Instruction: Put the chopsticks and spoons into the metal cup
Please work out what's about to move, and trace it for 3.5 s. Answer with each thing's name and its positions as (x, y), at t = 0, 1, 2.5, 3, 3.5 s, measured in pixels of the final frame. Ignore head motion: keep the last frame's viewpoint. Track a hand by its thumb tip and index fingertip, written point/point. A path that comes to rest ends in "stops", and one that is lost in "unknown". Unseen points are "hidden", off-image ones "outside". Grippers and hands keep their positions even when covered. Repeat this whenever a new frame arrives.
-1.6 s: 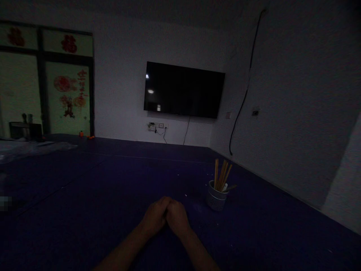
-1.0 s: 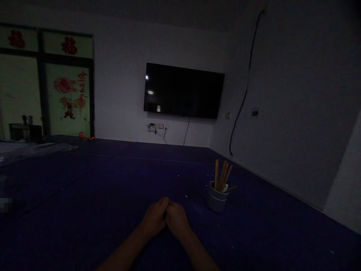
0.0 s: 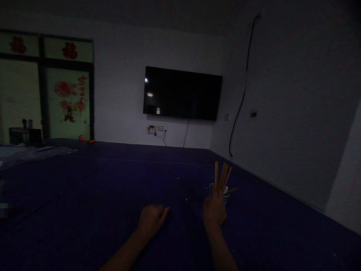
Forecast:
metal cup: (218, 196) (163, 201) hidden (145, 196) (145, 196)
bunch of wooden chopsticks: (222, 178) (162, 178) hidden (142, 175) (143, 175)
metal spoon: hidden (175, 184) hidden (152, 179) (152, 179)
white ceramic spoon: (226, 190) (171, 186) hidden (150, 182) (150, 182)
metal spoon: (232, 191) (181, 184) hidden (157, 178) (157, 178)
left hand: (167, 209)/(162, 219) (170, 208)/(161, 188) unknown
right hand: (212, 196)/(212, 186) (169, 200)/(162, 197) (169, 201)/(165, 204) (179, 195)/(176, 197) (183, 200)/(180, 202)

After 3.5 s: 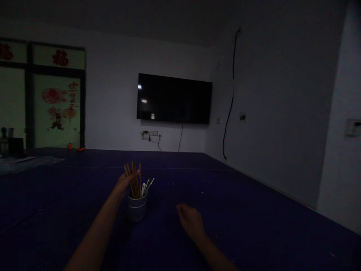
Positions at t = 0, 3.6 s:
bunch of wooden chopsticks: (135, 183) (102, 215)
left hand: (140, 172)/(137, 173) (109, 204)/(105, 206)
right hand: (178, 207)/(176, 210) (176, 214)/(172, 219)

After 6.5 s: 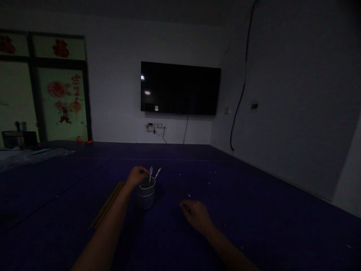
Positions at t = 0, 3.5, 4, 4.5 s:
metal spoon: (150, 176) hidden (120, 197) (120, 197)

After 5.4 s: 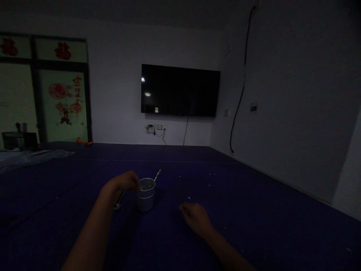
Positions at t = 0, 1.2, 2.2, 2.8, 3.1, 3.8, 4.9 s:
white ceramic spoon: (141, 188) (139, 165) (126, 196) (128, 201) stops
left hand: (138, 189)/(138, 192) (133, 153)/(133, 157) (133, 177)/(130, 186) (133, 185)/(133, 189) (131, 188)/(132, 190) unknown

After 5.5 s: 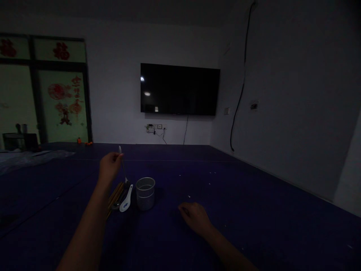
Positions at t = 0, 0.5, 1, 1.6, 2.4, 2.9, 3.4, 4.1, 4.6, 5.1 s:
metal cup: (146, 194) (146, 194) (146, 194) (146, 194) (146, 191) (145, 187) (143, 184) (139, 183) stops
metal spoon: (123, 166) (124, 191) (130, 212) (130, 211) (130, 210) (130, 210) (130, 210) (130, 210) (130, 210) hidden
left hand: (122, 155)/(122, 158) (132, 178)/(128, 181) (134, 184)/(135, 186) (134, 187)/(134, 189) (138, 184)/(136, 188) unknown

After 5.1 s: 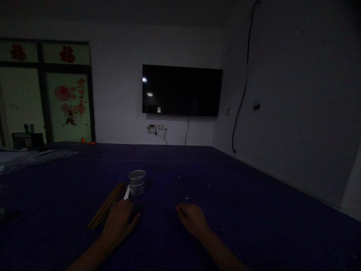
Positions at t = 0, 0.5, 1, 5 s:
left hand: (137, 213)/(133, 214) (131, 210)/(133, 211) (129, 206)/(132, 206) unknown

